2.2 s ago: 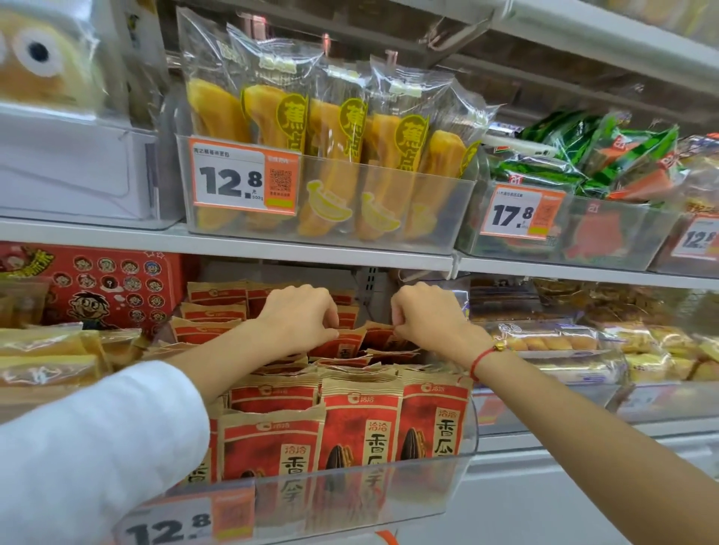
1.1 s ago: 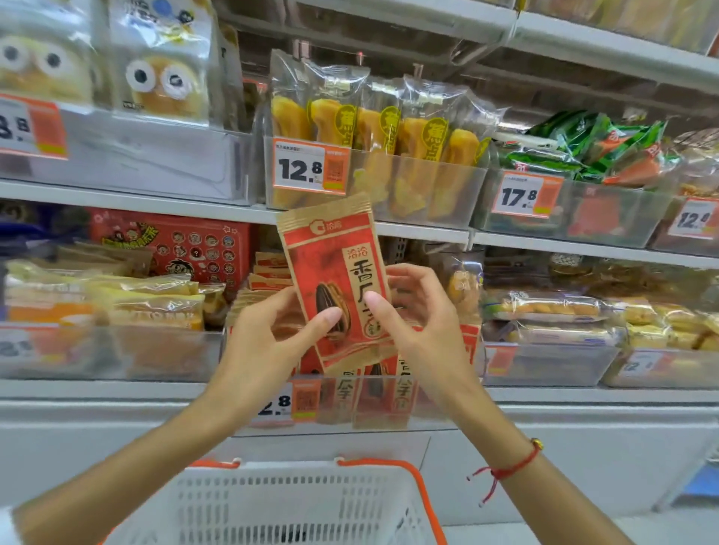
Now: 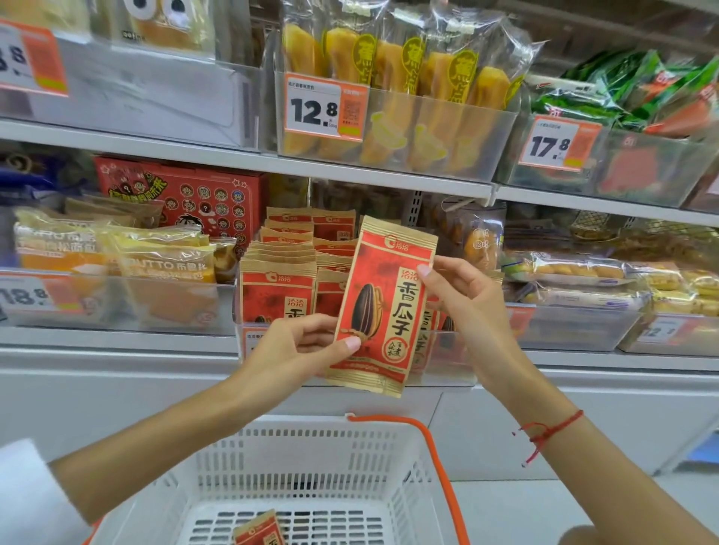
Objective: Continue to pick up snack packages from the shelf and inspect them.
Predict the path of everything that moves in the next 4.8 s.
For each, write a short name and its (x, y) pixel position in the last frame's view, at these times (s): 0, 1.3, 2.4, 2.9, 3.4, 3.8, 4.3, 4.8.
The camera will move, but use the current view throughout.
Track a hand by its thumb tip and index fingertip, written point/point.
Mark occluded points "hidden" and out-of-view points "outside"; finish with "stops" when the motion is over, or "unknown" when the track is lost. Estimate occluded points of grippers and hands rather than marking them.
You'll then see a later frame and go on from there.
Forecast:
red sunflower seed packet: (382, 306) (364, 318) (387, 292) (383, 298) (340, 258) (322, 244) (331, 251) (416, 221)
left hand: (359, 339)/(367, 328) (356, 317)/(363, 290) (396, 336)/(374, 292) (358, 316)/(372, 289) (320, 273)/(331, 253) (313, 280)/(326, 255) (346, 277)/(328, 265) (384, 221)/(379, 205)
right hand: (420, 264)/(418, 256) (390, 288)/(381, 274) (374, 268)/(407, 240) (402, 262)/(415, 256) (376, 302)/(383, 272) (374, 298)/(376, 260) (340, 320)/(367, 256) (474, 236)/(423, 247)

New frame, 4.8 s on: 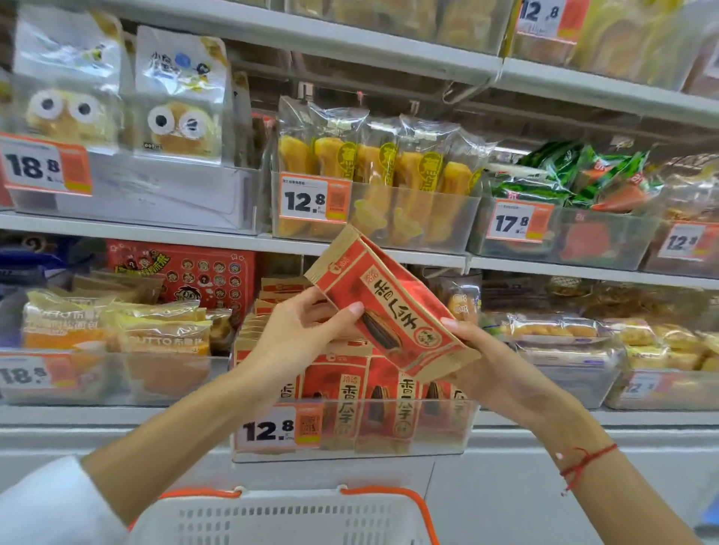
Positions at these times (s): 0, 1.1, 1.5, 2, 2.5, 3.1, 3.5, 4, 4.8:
red sunflower seed packet: (391, 306) (414, 303) (415, 321) (415, 319) hidden hidden hidden hidden hidden
clear plastic bin of sunflower seed packets: (354, 405) (354, 405) (354, 405) (354, 405) (354, 405) (354, 405) (354, 405) (348, 398) (337, 352)
left hand: (364, 305)/(360, 288) (395, 296)/(397, 291) (409, 311)/(404, 314) (401, 302)/(408, 305) (434, 324)/(418, 313) (407, 344)/(402, 313) (345, 366)/(342, 342) (278, 442)/(284, 399) (289, 358)/(291, 334)
right hand: (437, 324)/(398, 329) (423, 309)/(426, 292) (430, 306)/(422, 305) (435, 335)/(431, 343) (434, 328)/(424, 306) (418, 341)/(411, 308) (396, 376)/(393, 337) (412, 430)/(408, 401) (388, 366)/(383, 346)

